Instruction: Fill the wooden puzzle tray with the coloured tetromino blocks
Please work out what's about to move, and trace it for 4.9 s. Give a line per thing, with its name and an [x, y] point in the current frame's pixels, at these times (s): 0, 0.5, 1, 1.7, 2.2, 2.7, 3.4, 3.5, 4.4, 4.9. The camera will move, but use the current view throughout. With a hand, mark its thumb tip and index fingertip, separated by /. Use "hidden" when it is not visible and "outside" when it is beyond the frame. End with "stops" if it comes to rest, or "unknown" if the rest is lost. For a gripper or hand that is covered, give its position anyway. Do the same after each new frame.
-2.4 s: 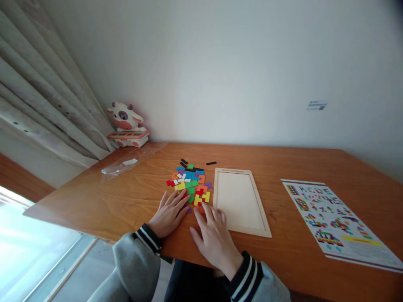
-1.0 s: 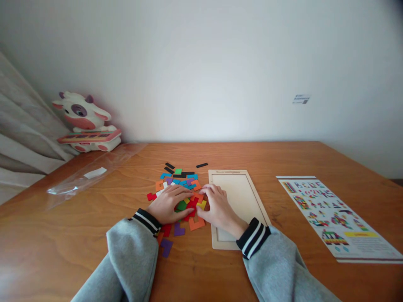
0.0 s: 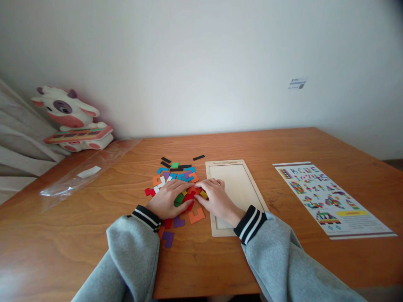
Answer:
orange U-shaped block: [194, 180] [194, 178] [215, 176] [222, 205] [222, 209] [221, 223] stops
orange U-shaped block: [196, 216] [196, 216] [196, 216] [196, 216] [196, 216] [196, 216] [196, 216] [196, 216] [194, 205] [195, 201]
left hand: [190, 200]/[195, 186] [189, 193]/[192, 187] [200, 183]/[199, 172] [208, 209]/[212, 196] [209, 212]/[211, 197] [207, 205]/[209, 196] [207, 204]/[209, 191] [206, 205]/[209, 190] [200, 209]/[201, 196] [200, 201]/[205, 194]
right hand: [195, 195]/[194, 189] [196, 189]/[193, 190] [210, 179]/[209, 178] [221, 205]/[221, 201] [222, 208]/[223, 207] [223, 223]/[227, 221] [219, 194]/[216, 184] stops

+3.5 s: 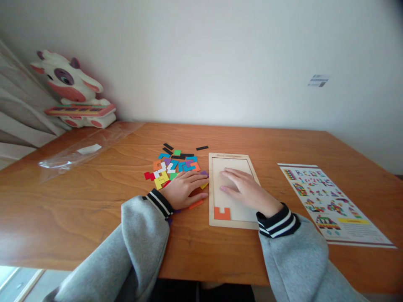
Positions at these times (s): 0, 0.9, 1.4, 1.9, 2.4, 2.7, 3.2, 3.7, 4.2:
orange U-shaped block: [196, 203] [194, 194] [195, 190] [204, 189] [223, 174] [226, 175] [213, 186] [218, 181] [213, 187]
left hand: [206, 195]/[210, 181] [199, 198]/[202, 185] [200, 191]/[206, 184] [208, 195]/[210, 174] [208, 200]/[214, 180] [206, 195]/[207, 180] [202, 186]/[200, 174] [205, 188]/[208, 176] [209, 191]/[211, 184]
right hand: [222, 186]/[219, 173] [221, 188]/[219, 175] [220, 186]/[218, 174] [207, 194]/[204, 191] [227, 171]/[226, 172] [230, 171]/[229, 173] [215, 183]/[215, 181] [219, 181]/[221, 179] [213, 191]/[214, 186]

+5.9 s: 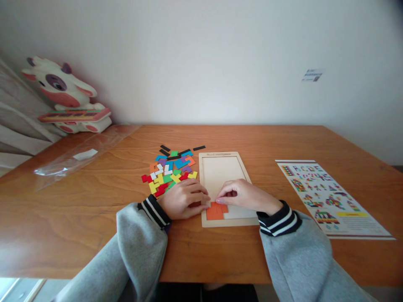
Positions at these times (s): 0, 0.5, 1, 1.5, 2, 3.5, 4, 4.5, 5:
orange U-shaped block: [190, 161] [190, 161] [190, 165] [190, 166] [189, 171] [217, 185] [247, 211] [256, 215] [250, 216]
left hand: [208, 207]/[211, 202] [197, 181]/[198, 175] [196, 182]/[195, 172] [196, 183]/[196, 172] [191, 178]/[193, 170] [200, 188]/[212, 184] [206, 198]/[214, 194] [205, 199]/[212, 196] [183, 172]/[187, 166]
right hand: [216, 201]/[216, 203] [216, 189]/[215, 192] [216, 187]/[216, 190] [217, 186]/[216, 189] [217, 186]/[216, 189] [221, 182]/[219, 175] [253, 206]/[248, 203] [262, 228]/[251, 219] [262, 234]/[257, 213]

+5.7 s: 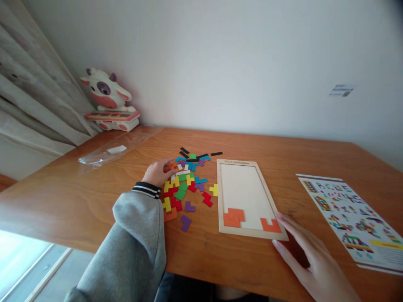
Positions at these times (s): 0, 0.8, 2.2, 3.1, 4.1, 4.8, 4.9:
orange U-shaped block: [174, 167] [230, 208] [260, 212] [263, 218] stops
left hand: [177, 170]/[175, 160] [223, 210]/[234, 213] [229, 216]/[245, 209] [229, 217]/[241, 212] [230, 218]/[236, 215] [233, 226]/[245, 218] [234, 231]/[246, 221]
right hand: [279, 245]/[279, 219] [271, 236]/[268, 219] [268, 227]/[263, 207] [267, 233]/[260, 215] [267, 233]/[260, 223] [263, 239]/[256, 219] [263, 239]/[256, 219]

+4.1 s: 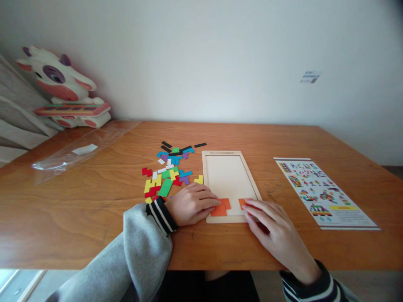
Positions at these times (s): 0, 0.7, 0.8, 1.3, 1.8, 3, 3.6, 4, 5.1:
purple L-shaped block: [184, 180] [184, 180] [184, 180] [184, 180] hidden [189, 183] [216, 197] [232, 218] [230, 211]
left hand: [215, 207]/[221, 204] [217, 215]/[229, 205] [219, 219]/[230, 208] [219, 220]/[231, 210] [198, 191]/[200, 184] [191, 184]/[196, 177] [211, 203]/[219, 202] [225, 222]/[235, 222] [226, 224]/[232, 212]
right hand: [249, 216]/[243, 208] [246, 222]/[239, 205] [246, 222]/[239, 205] [246, 221]/[240, 205] [248, 219]/[243, 204] [251, 216]/[249, 199] [241, 219]/[236, 209] [238, 225]/[233, 221] [247, 223]/[231, 208]

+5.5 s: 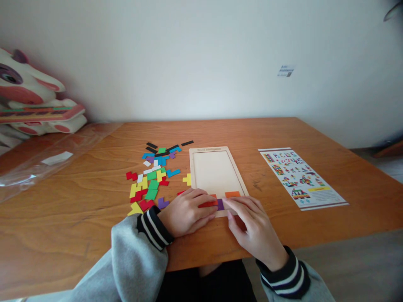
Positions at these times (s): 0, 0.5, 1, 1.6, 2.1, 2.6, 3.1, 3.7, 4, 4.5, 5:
purple L-shaped block: [162, 203] [162, 203] [162, 203] [173, 198] [191, 195] [221, 203] [225, 202] [224, 202] [224, 203] [228, 206] [224, 204]
left hand: [214, 216]/[219, 211] [212, 212]/[216, 206] [165, 212]/[168, 195] [172, 204]/[177, 197] [194, 197]/[196, 192] [217, 202]/[220, 196] [213, 201]/[216, 199] [217, 216]/[226, 208] [218, 217]/[222, 213] [220, 221]/[224, 203] [221, 222]/[222, 206]
right hand: [233, 212]/[222, 199] [232, 211]/[227, 200] [232, 212]/[227, 201] [233, 211]/[229, 200] [235, 209]/[230, 199] [231, 215]/[224, 202] [232, 215]/[224, 207] [233, 213]/[226, 205] [233, 213]/[225, 204] [232, 211]/[227, 197] [231, 213]/[224, 204]

